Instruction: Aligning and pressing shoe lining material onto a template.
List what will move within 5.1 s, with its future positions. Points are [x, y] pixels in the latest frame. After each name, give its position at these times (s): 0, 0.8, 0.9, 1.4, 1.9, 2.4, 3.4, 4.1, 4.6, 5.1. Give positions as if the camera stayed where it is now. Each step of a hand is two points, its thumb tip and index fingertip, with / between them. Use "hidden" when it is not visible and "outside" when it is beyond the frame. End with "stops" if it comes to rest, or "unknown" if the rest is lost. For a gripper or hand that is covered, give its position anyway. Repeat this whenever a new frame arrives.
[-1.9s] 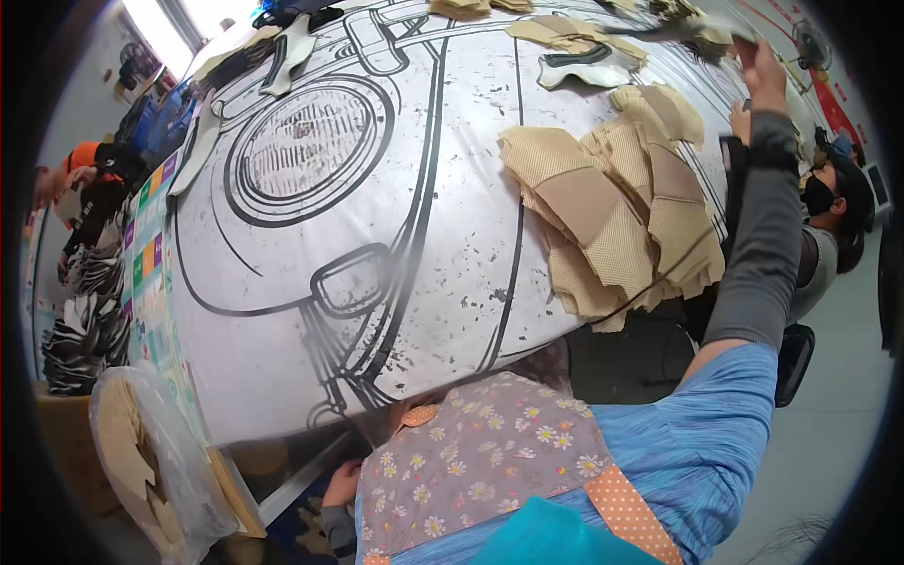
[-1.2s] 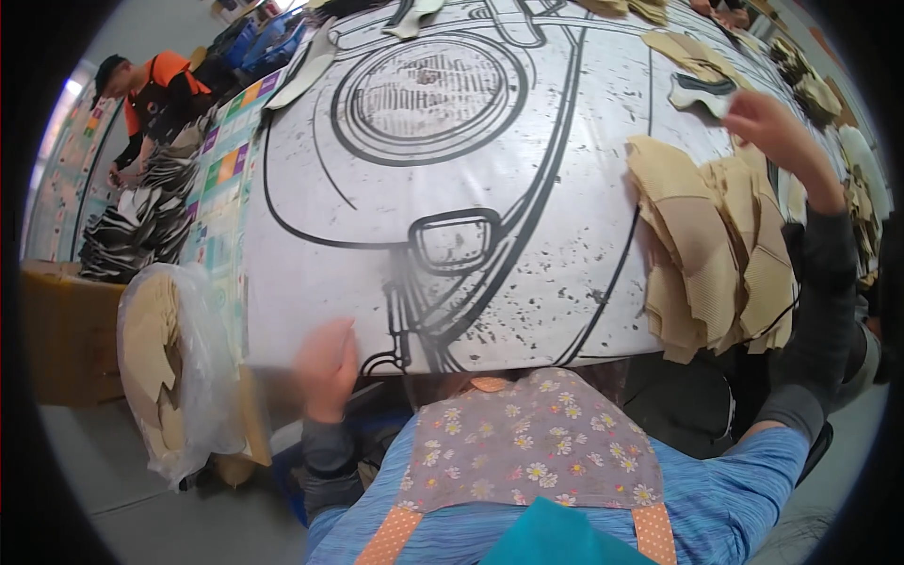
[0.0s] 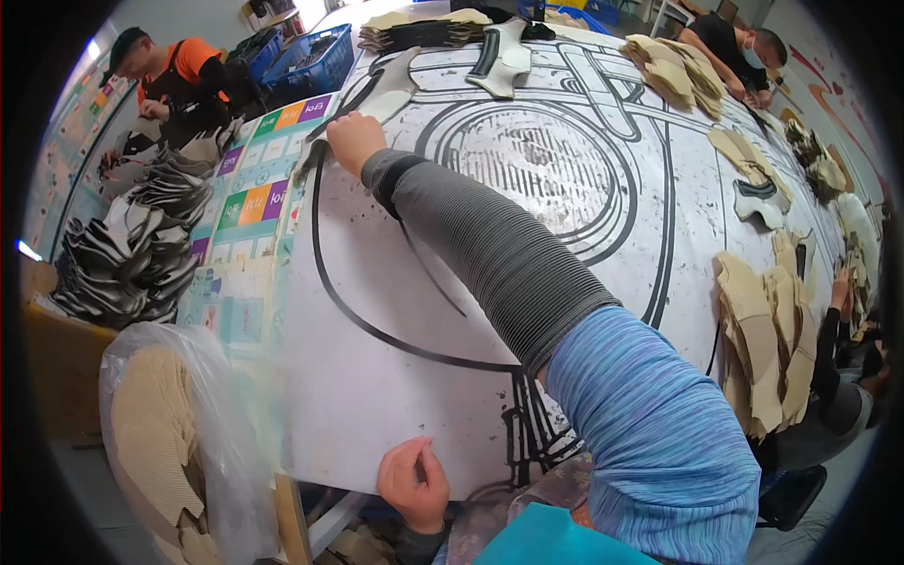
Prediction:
gray shoe upper template with black padded collar: [383, 93] [404, 321] [419, 351] stops
gray shoe upper template with black padded collar: [500, 56] [500, 56] [500, 56] [500, 59] [584, 177] [637, 223] [626, 177] [708, 98] hidden hidden
left hand: [424, 450]/[424, 444] [419, 460]/[418, 457] [418, 464]/[418, 462] [412, 468]/[413, 463] [410, 460]/[411, 457] [397, 449]/[389, 436] [396, 448]/[391, 436] [388, 464]/[381, 456] [375, 446]/[368, 436] [395, 429]/[388, 418]
right hand: [336, 139]/[336, 139] [463, 254]/[451, 252] [478, 164]/[474, 156] [515, 113]/[511, 108] [713, 180]/[704, 174] [706, 257]/[720, 265] [656, 174]/[640, 177] [755, 127]/[743, 121] [772, 147]/[763, 145] [539, 324]/[544, 327]

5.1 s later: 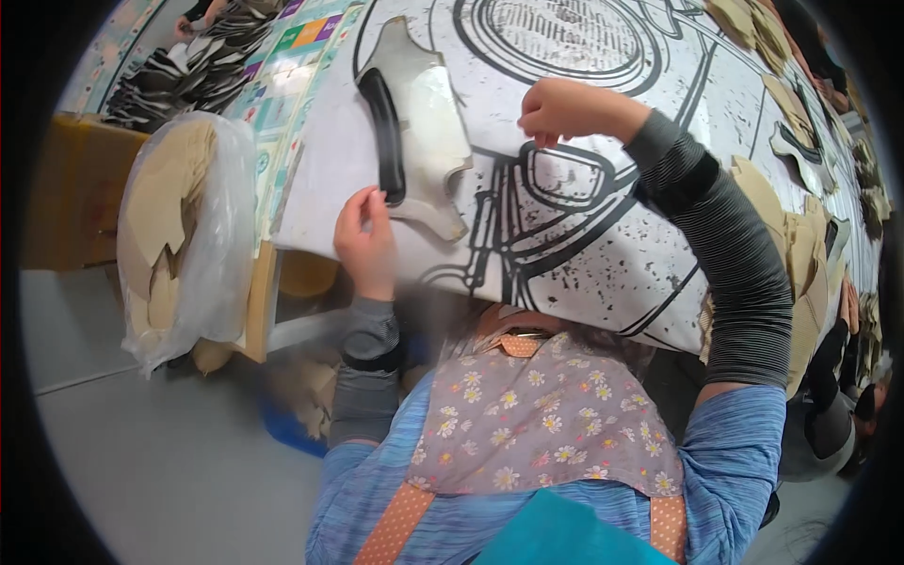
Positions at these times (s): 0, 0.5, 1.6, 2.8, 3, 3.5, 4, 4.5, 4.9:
gray shoe upper template with black padded collar: [417, 127] [420, 140] [562, 251] [490, 212] stops
beige mesh shoe lining with brown center panel: [766, 212] [766, 212] [766, 212] [764, 252] [764, 253] [779, 259] [793, 268] [750, 323] [625, 322]
left hand: [376, 197]/[374, 189] [389, 191]/[383, 182] [505, 318]/[504, 312] [531, 291]/[554, 277] [537, 301]/[560, 289] [539, 305]/[561, 298] [567, 306]/[588, 301] [624, 336]/[645, 254] [574, 358]/[606, 343]
right hand: [529, 124]/[537, 136] [477, 213]/[476, 222] [766, 302]/[781, 285] [764, 267]/[787, 252] [763, 269]/[785, 256] [771, 279]/[779, 268] [795, 290]/[796, 284] [777, 387]/[780, 351] [736, 494]/[736, 462]

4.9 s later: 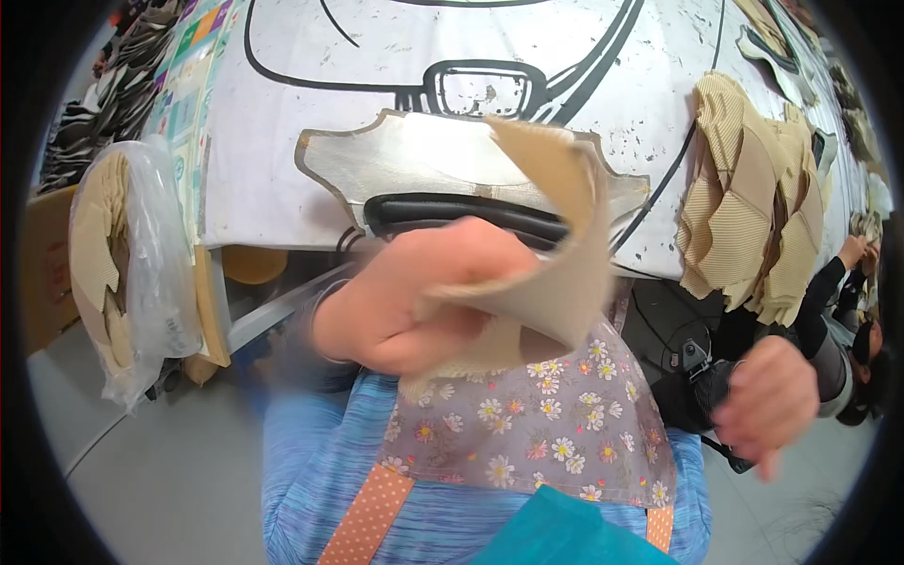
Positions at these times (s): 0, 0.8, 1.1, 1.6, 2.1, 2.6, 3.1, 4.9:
beige mesh shoe lining with brown center panel: [551, 275] [514, 175] [490, 172] [480, 168] [479, 164] [485, 169] [495, 167] [509, 173]
left hand: [496, 323]/[537, 301] [423, 185]/[475, 143] [433, 183]/[466, 151] [429, 173]/[453, 144] [430, 171]/[454, 142] [441, 175]/[470, 138] [444, 181]/[474, 138] [455, 181]/[502, 135]
right hand: [731, 480]/[732, 443] [588, 196]/[565, 156] [550, 181]/[524, 157] [537, 166]/[518, 148] [536, 162]/[514, 144] [536, 174]/[508, 140] [561, 178]/[536, 146] [583, 149]/[601, 150]

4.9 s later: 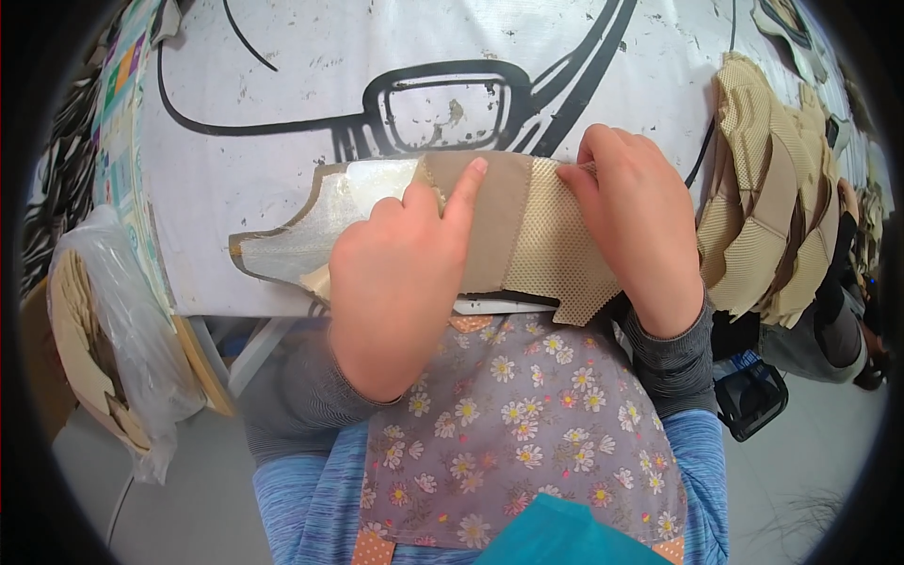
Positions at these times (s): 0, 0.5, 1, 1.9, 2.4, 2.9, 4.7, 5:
beige mesh shoe lining with brown center panel: [487, 223] [478, 226] [461, 201] [461, 201] [457, 203] [465, 203] [598, 293] [669, 345]
left hand: [423, 235]/[475, 166] [413, 229]/[463, 164] [329, 197]/[306, 200] [325, 180]/[305, 188] [323, 181]/[308, 187] [328, 198]/[337, 173] [513, 296]/outside [606, 294]/[569, 42]
right hand: [578, 172]/[601, 174] [569, 260]/[556, 206] [448, 263]/[419, 197] [404, 246]/[403, 198] [394, 248]/[394, 177] [394, 248]/[397, 176] [693, 370]/[678, 271] [862, 291]/[851, 206]

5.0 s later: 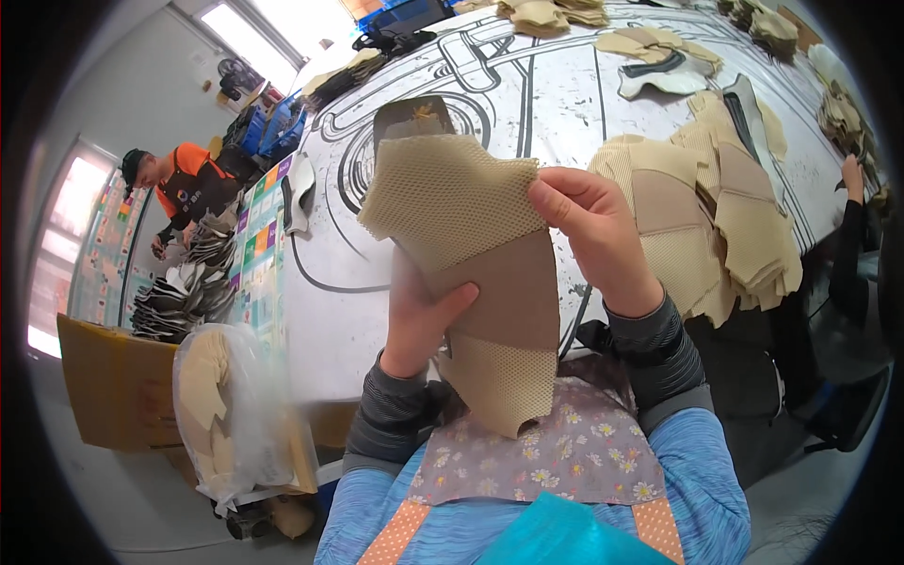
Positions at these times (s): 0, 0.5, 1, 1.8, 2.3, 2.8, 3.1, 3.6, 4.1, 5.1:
gray shoe upper template with black padded collar: [412, 120] [471, 117] [457, 256] [471, 242] [497, 235] [471, 268] [466, 268] [469, 226] [470, 226] [486, 215]
beige mesh shoe lining with brown center panel: [501, 290] [503, 299] [508, 310] [498, 314] [500, 329] [502, 318] [502, 317] [489, 314] [486, 315] [481, 317]
left hand: [472, 284]/[434, 221] [484, 292]/[450, 236] [489, 272]/[466, 244] [491, 280]/[472, 250] [476, 284]/[461, 252] [493, 282]/[468, 239] [493, 266]/[480, 239] [463, 253]/[464, 227] [467, 248]/[467, 225] [466, 258]/[465, 237]
right hand: [532, 194]/[511, 184] [532, 225]/[519, 213] [529, 260]/[541, 244] [502, 259]/[493, 253] [528, 322]/[515, 312] [498, 242]/[488, 240] [491, 237]/[483, 232] [490, 231]/[489, 225] [490, 232]/[492, 231] [498, 242]/[507, 237]

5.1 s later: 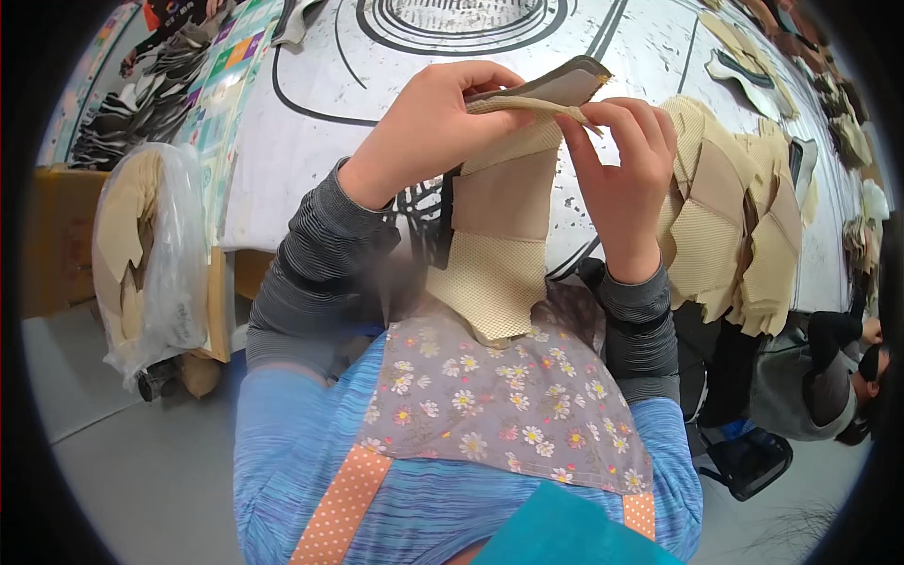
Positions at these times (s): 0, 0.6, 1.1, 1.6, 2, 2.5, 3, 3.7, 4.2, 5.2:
gray shoe upper template with black padded collar: [562, 82] [559, 85] [548, 77] [539, 61] [505, 40] [483, 24] [503, 47] [517, 74] [540, 84] [626, 77]
beige mesh shoe lining with brown center panel: [504, 195] [505, 199] [502, 200] [507, 201] [512, 207] [527, 216] [536, 224] [538, 229] [543, 231] [551, 218]
left hand: [517, 117]/[520, 94] [514, 136]/[518, 117] [506, 120]/[512, 109] [519, 132]/[524, 102] [503, 119]/[507, 91] [484, 94]/[489, 74] [510, 118]/[513, 93] [520, 133]/[519, 111] [529, 136]/[518, 125] [525, 125]/[520, 111]
right hand: [564, 117]/[582, 118] [556, 121]/[584, 129] [548, 115]/[575, 118] [543, 103]/[578, 103] [509, 161]/[534, 99] [533, 142]/[525, 129] [518, 163]/[514, 140] [542, 142]/[541, 129] [560, 133]/[554, 114] [603, 129]/[594, 108]

